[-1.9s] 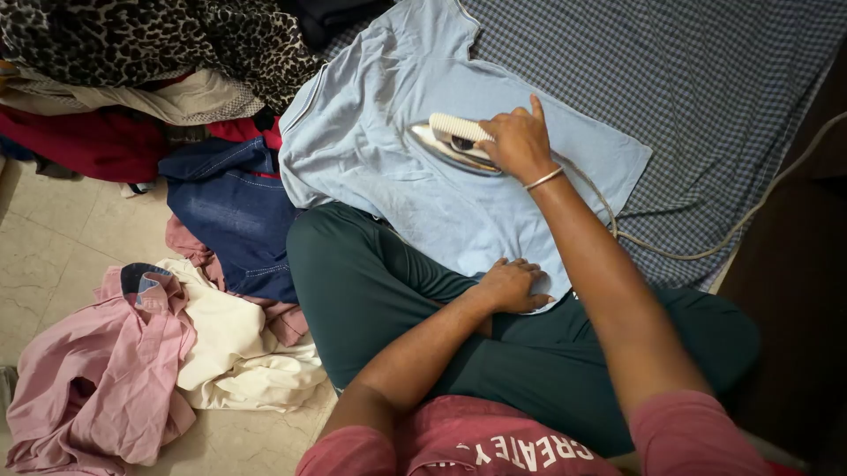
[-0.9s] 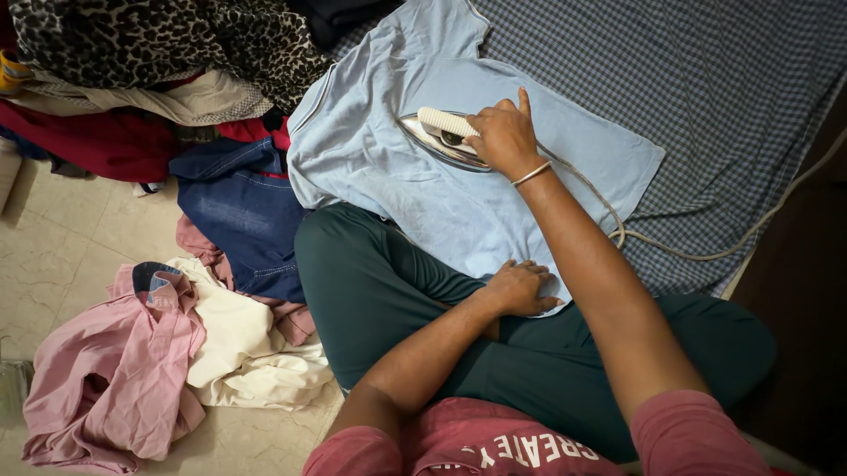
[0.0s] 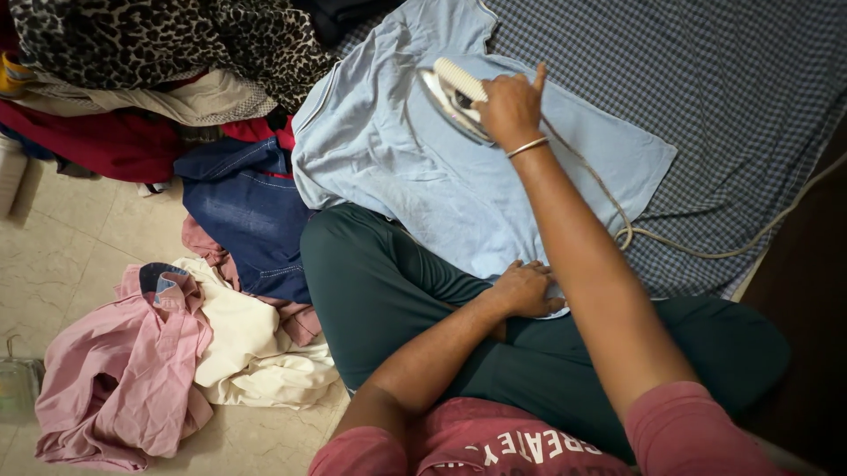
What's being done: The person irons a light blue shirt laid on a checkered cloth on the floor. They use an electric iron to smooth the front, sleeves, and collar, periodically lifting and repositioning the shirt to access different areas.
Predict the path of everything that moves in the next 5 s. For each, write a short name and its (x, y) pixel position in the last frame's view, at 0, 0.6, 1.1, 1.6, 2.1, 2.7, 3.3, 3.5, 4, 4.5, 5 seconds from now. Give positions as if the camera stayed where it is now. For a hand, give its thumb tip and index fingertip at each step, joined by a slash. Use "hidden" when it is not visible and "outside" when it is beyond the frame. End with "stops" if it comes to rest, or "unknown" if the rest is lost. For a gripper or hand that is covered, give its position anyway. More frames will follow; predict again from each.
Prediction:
white electric iron: (462, 100) (466, 100) (491, 94) (521, 109) (556, 125) (599, 146) (586, 183) (571, 195) (560, 148) (529, 123) (477, 159)
right hand: (474, 103)/(482, 88) (474, 102)/(489, 95) (502, 98)/(518, 93) (535, 112)/(550, 107) (571, 131)/(586, 124) (618, 149)/(624, 136) (619, 183)/(609, 166) (601, 198)/(594, 179) (583, 150)/(590, 131) (550, 124)/(558, 107) (495, 166)/(499, 143)

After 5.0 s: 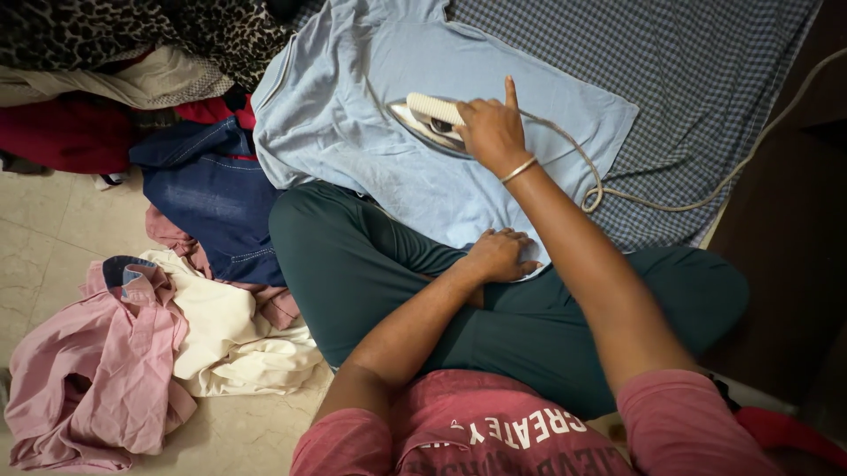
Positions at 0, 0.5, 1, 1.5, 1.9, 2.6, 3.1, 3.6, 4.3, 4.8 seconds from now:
white electric iron: (438, 124) (481, 153) (546, 106) (563, 137) (569, 138) (556, 154) (528, 154) (487, 129) (460, 66) (432, 115)
right hand: (457, 130)/(458, 106) (506, 159)/(508, 136) (565, 116)/(582, 105) (597, 138)/(593, 123) (602, 135)/(597, 122) (592, 141)/(582, 136) (558, 145)/(547, 134) (514, 114)/(507, 109) (484, 63)/(491, 58) (455, 113)/(456, 100)

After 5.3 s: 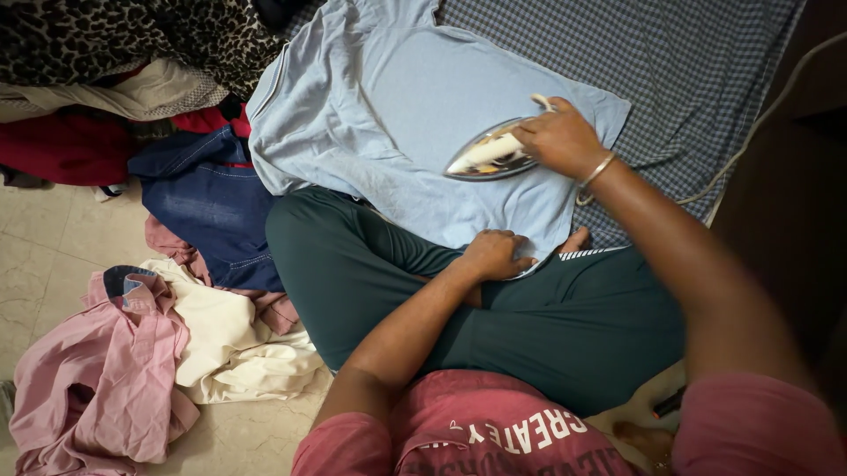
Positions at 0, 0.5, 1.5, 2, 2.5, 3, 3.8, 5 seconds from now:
white electric iron: (494, 151) (529, 150) (570, 94) (582, 110) (563, 139) (503, 151) (411, 70) (389, 4)
right hand: (525, 144)/(514, 131) (560, 142)/(551, 127) (587, 102)/(606, 98) (599, 118)/(618, 110) (593, 142)/(593, 127) (535, 153)/(532, 137) (414, 74)/(429, 46) outside

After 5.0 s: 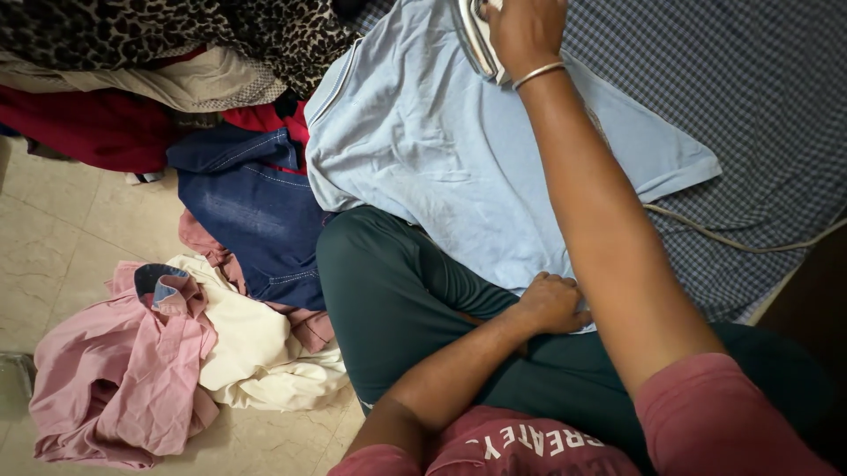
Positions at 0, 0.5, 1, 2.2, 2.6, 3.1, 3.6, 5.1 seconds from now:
white electric iron: (482, 29) (483, 110) (472, 94) (508, 21) (497, 21) (465, 64) (476, 54) (490, 109)
left hand: (592, 319)/(574, 301) (502, 218)/(493, 176) (335, 93)/(324, 87) (349, 77)/(327, 78) (351, 79)/(330, 80) (351, 78)/(330, 79) (352, 79)/(331, 79) (344, 79)/(315, 72)
right hand: (481, 6)/(502, 4) (504, 115)/(509, 86) (483, 98)/(483, 73) (512, 4)/outside (505, 9)/outside (471, 65)/(468, 27) (484, 55)/(503, 14) (509, 114)/(503, 79)

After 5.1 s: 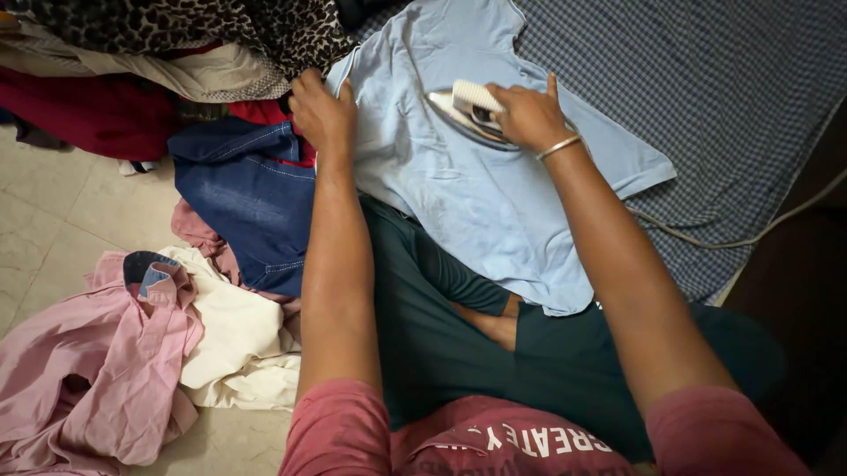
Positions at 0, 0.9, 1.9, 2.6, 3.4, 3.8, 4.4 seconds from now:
white electric iron: (478, 114) (463, 109) (599, 196) (616, 178) (634, 170) (616, 190) (771, 157)
light blue shirt: (471, 149) (467, 151) (487, 162) stops
left hand: (346, 83)/(320, 75) (351, 110)/(349, 101) (408, 138)/(405, 120) (484, 206)/(481, 179) (489, 203)/(481, 175) stops
right hand: (495, 118)/(489, 87) (478, 106)/(477, 77) (623, 203)/(611, 179) (631, 182)/(637, 158) (639, 172)/(654, 166) (634, 195)/(630, 180) (779, 149)/(789, 157)

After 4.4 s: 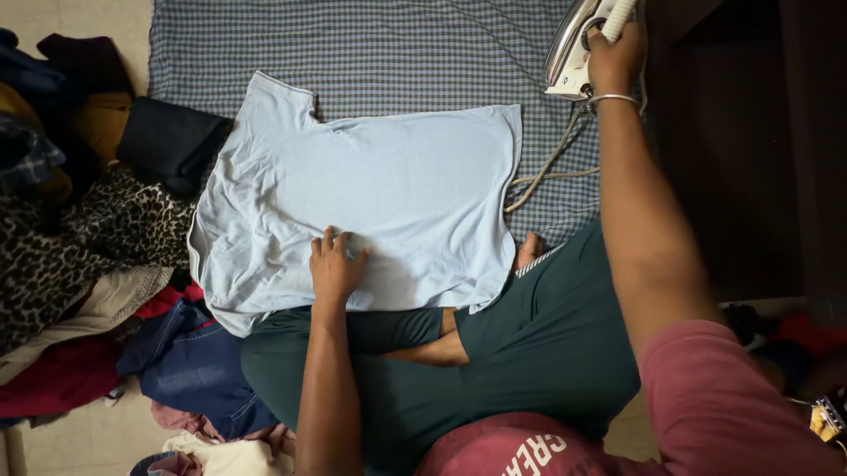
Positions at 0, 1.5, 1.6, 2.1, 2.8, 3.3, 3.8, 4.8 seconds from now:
white electric iron: (590, 42) (570, 43) stops
right hand: (591, 31)/(607, 31) (559, 57)/(575, 50) (558, 57)/(580, 54) (421, 158)/(435, 116) (396, 192)/(400, 152) (410, 189)/(426, 151) (435, 145)/(460, 108) (447, 182)/(473, 146)

